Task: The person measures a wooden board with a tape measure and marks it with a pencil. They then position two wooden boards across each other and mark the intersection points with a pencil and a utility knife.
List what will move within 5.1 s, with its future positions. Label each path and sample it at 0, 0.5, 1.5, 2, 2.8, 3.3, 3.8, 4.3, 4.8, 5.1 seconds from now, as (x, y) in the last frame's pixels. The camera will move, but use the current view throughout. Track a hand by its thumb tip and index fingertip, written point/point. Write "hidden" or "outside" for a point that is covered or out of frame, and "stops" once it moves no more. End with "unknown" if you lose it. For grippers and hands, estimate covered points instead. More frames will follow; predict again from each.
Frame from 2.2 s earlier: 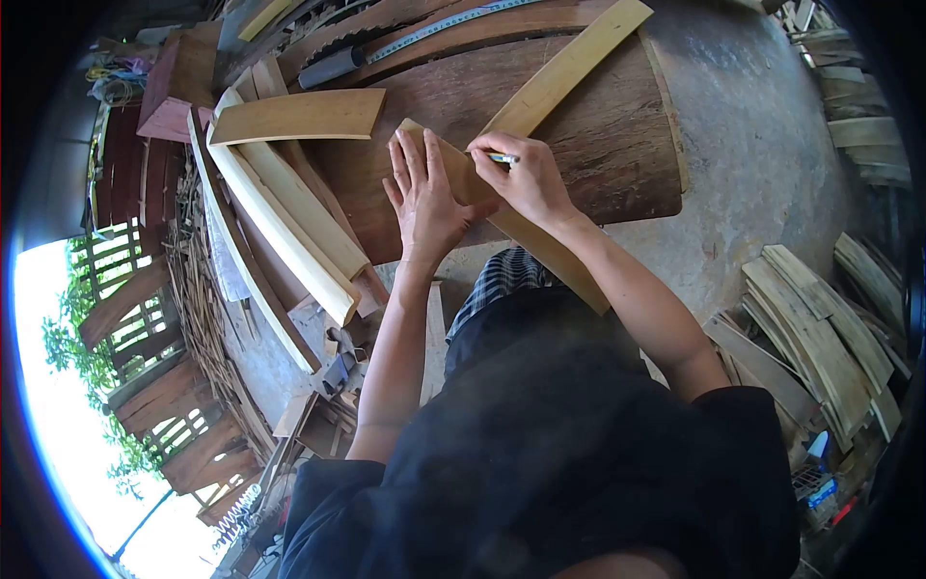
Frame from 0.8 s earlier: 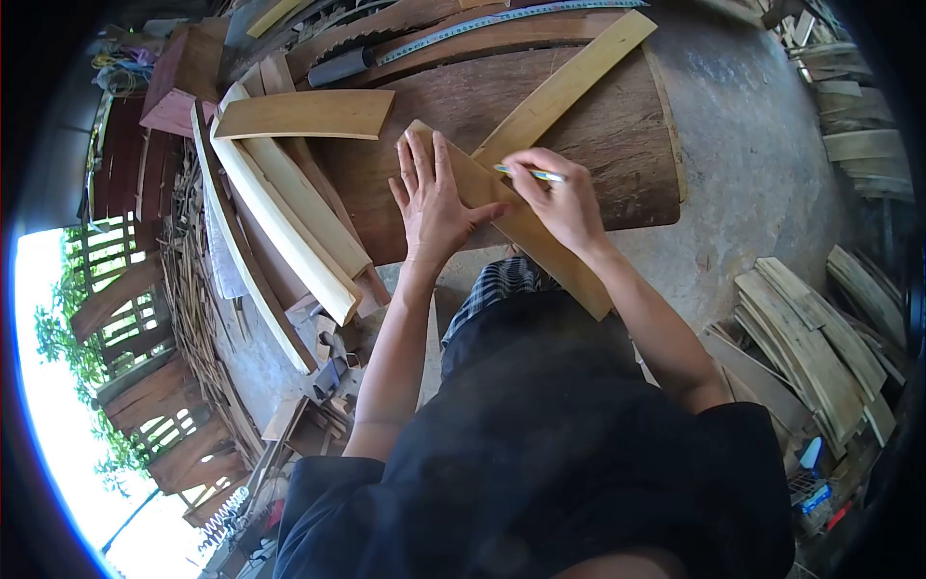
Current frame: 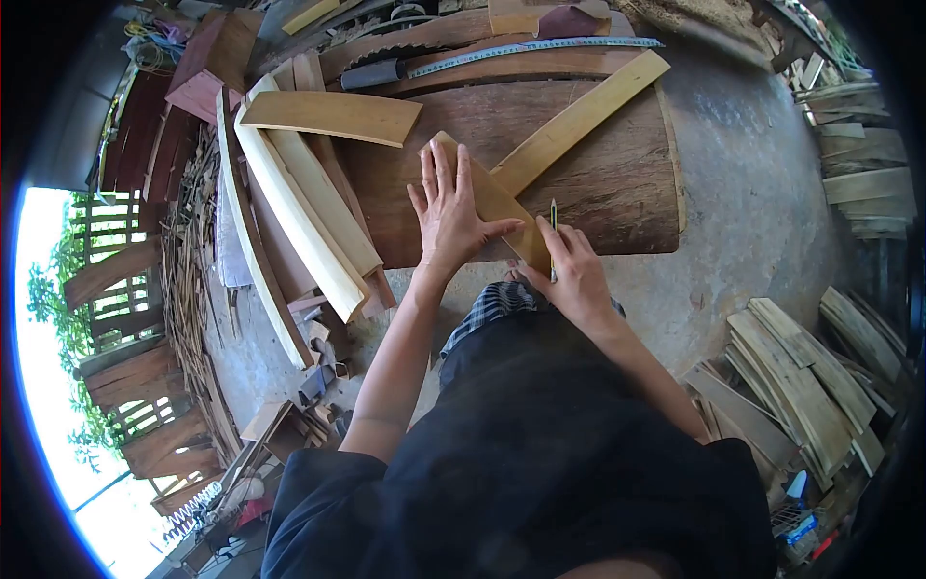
yellow and black pencil: (554, 239) (640, 232) (566, 262) (584, 253) (586, 241) (588, 193) (553, 183) (547, 180) (552, 200) (550, 195)
tan wooden straightedge board: (521, 232) (605, 193) (537, 256) (553, 245) (555, 242) hidden hidden hidden hidden hidden
yellow wooden board with pencil marks: (544, 148) (536, 153) (527, 172) stops
left hand: (520, 231)/(458, 146) (488, 227)/(459, 193) (503, 230)/(466, 176) (513, 223)/(473, 168) (532, 217)/(484, 157) unknown
right hand: (530, 264)/(543, 217) (610, 239)/(631, 205) (544, 285)/(555, 241) (563, 274)/(576, 232) (561, 273)/(577, 227) (569, 218)/(574, 192) (557, 198)/(546, 177) (549, 167)/(536, 175) (541, 191)/(538, 187) (539, 187)/(533, 183)

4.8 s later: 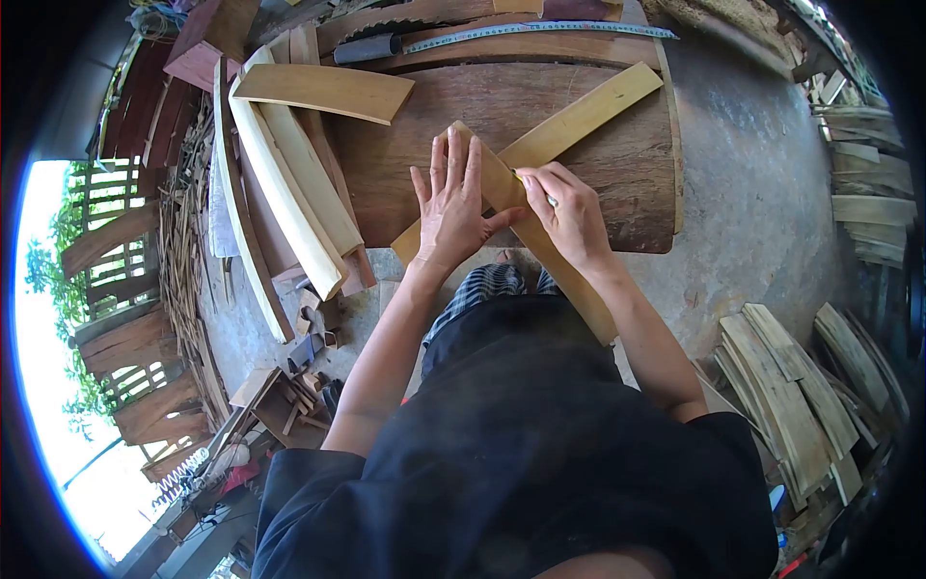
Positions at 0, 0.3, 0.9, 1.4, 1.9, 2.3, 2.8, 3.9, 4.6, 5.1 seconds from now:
yellow and black pencil: (538, 190) (536, 185) (547, 192) (542, 182) (534, 175) (549, 188) (566, 207) (630, 188) (589, 192) (590, 188)
tan wooden straightedge board: hidden hidden hidden hidden hidden hidden hidden (604, 209) (574, 219) (580, 221)
yellow wooden board with pencil marks: (518, 158) (518, 158) (518, 158) (518, 158) (518, 158) (518, 158) (518, 158) (507, 179) (515, 169) (515, 169)
right hand: (526, 180)/(525, 175) (525, 175)/(520, 170) (539, 180)/(530, 177) (535, 172)/(526, 171) (529, 166)/(520, 164) (542, 179)/(533, 178) (552, 197)/(548, 192) (591, 225)/(623, 189) (565, 239)/(585, 193) (570, 235)/(586, 192)

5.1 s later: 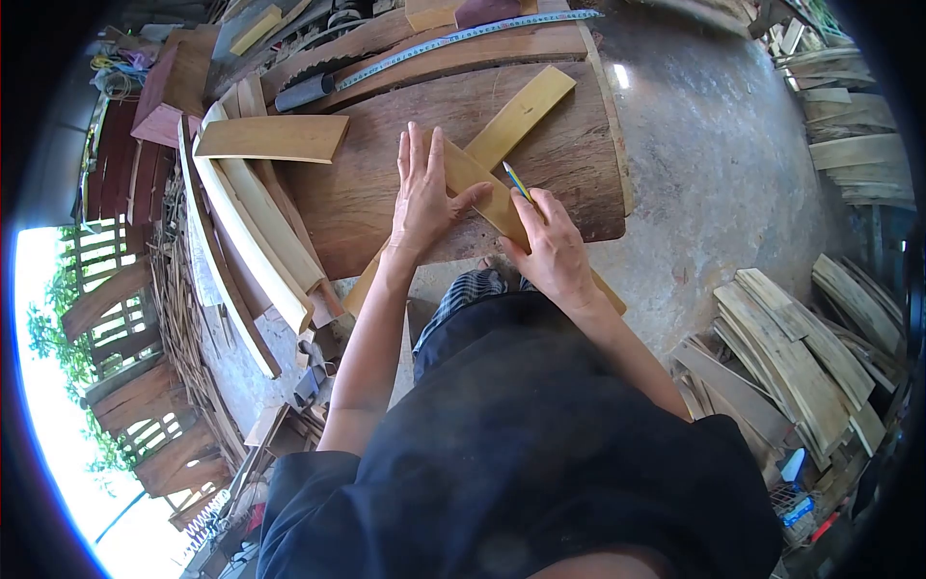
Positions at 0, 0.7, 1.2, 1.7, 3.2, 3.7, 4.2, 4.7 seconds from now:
yellow and black pencil: (521, 188) (526, 167) (544, 158) (504, 156) (529, 171) (522, 188) (603, 179) (569, 132)
tan wooden straightedge board: (518, 223) (516, 217) (520, 223) (519, 225) (522, 220) (510, 221) (583, 185) (558, 160)
left hand: (489, 190)/(435, 129) (494, 202)/(435, 125) (496, 206)/(433, 127) (495, 205)/(433, 127) (498, 203)/(433, 126) (497, 200)/(436, 125) (455, 219)/(428, 174) (519, 146)/(489, 99)
right hand: (510, 239)/(517, 194) (514, 227)/(522, 177) (542, 163)/(522, 138) (494, 150)/(491, 153) (513, 168)/(510, 168) (498, 232)/(509, 182) (571, 199)/(596, 159) (553, 179)/(560, 126)

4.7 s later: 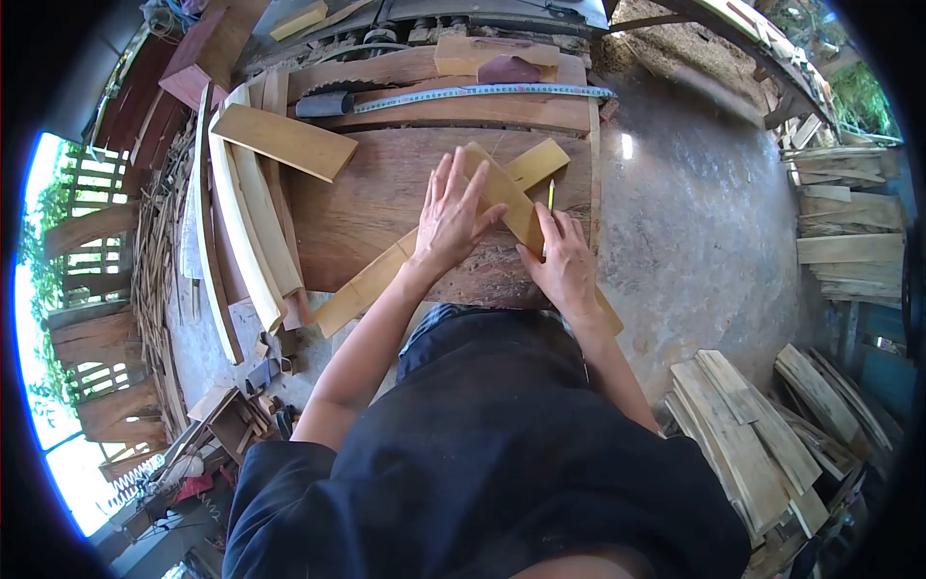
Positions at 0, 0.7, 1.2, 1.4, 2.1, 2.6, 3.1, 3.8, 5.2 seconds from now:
yellow and black pencil: (550, 208) (550, 196) (542, 204) (536, 209) (551, 200) (570, 184) (584, 160) (539, 186) (536, 177)
left hand: (502, 211)/(486, 162) (513, 199)/(477, 140) (500, 210)/(463, 152) (490, 215)/(452, 160) (509, 203)/(480, 141) stops
right hand: (526, 247)/(542, 202) (523, 244)/(543, 198) (525, 255)/(537, 207) (520, 261)/(530, 211) (527, 245)/(544, 200) (542, 231)/(562, 179) (595, 148)/(570, 146) (531, 180)/(529, 171) (529, 170)/(524, 163)

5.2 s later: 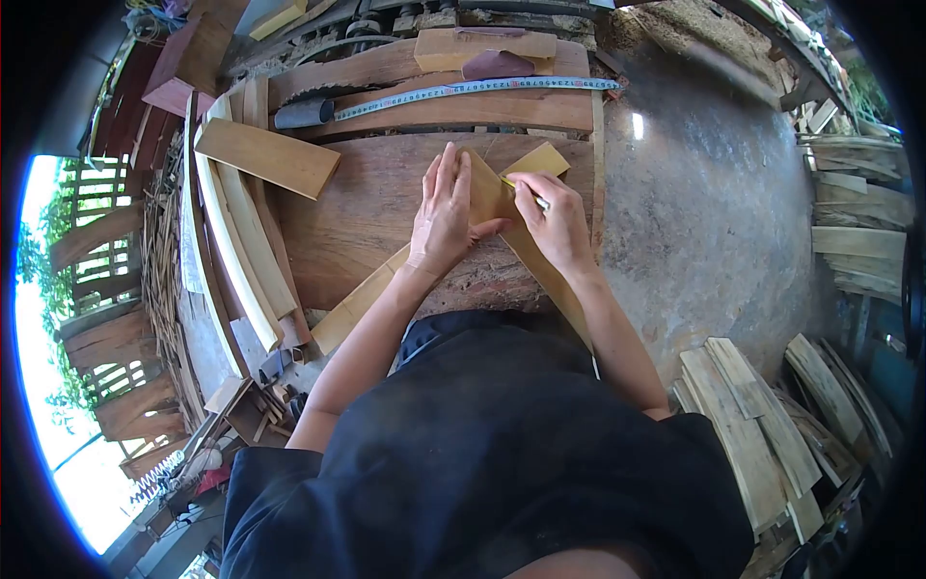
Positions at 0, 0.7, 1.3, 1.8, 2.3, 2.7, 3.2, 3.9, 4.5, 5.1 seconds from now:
yellow and black pencil: (528, 194) (550, 216) (543, 211) (540, 207) (541, 208) (562, 234) (553, 228) (602, 242) (551, 228) (550, 224)
tan wooden straightedge board: (527, 248) (532, 249) (530, 249) (529, 249) (530, 249) (534, 248) (532, 236) (579, 232) (535, 253) (536, 259)
yellow wooden board with pencil marks: (440, 240) (440, 240) (440, 240) (440, 240) (440, 240) (440, 240) (440, 240) (466, 227) (484, 210) (489, 204)
right hand: (521, 186)/(515, 178) (543, 207)/(538, 200) (535, 204)/(529, 195) (531, 200)/(526, 191) (534, 200)/(526, 192) (555, 226)/(549, 219) (523, 262)/(543, 212) (565, 252)/(595, 212) (528, 272)/(547, 225) (523, 270)/(545, 224)

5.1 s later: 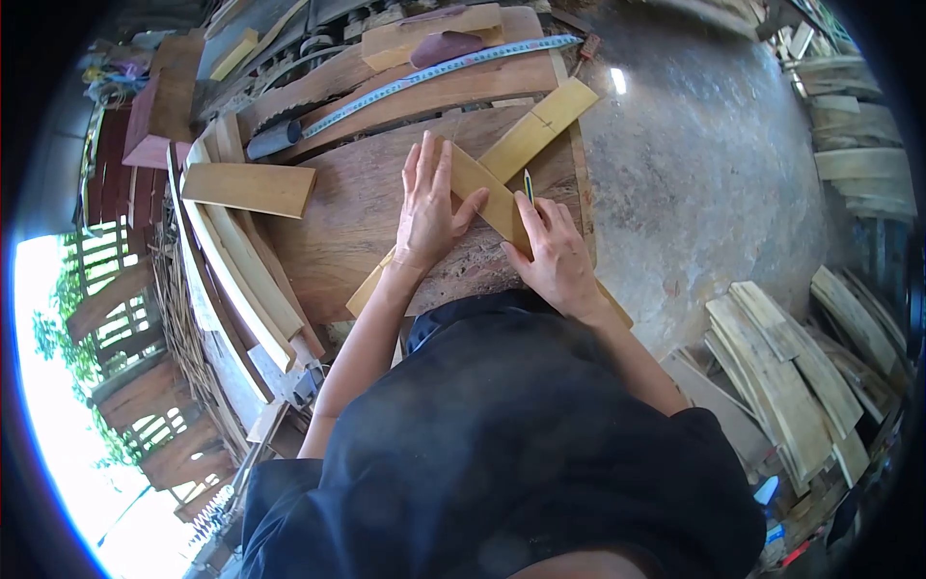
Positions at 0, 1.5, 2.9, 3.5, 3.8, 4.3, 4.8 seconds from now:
yellow and black pencil: (530, 193) (531, 189) (535, 187) (534, 184) (519, 170) (517, 167) (539, 180)
right hand: (512, 245)/(524, 193) (511, 246)/(528, 190) (523, 180)/(519, 174) (524, 176)/(519, 175) (507, 164)/(501, 162) (507, 161)/(501, 161) (527, 172)/(521, 173)

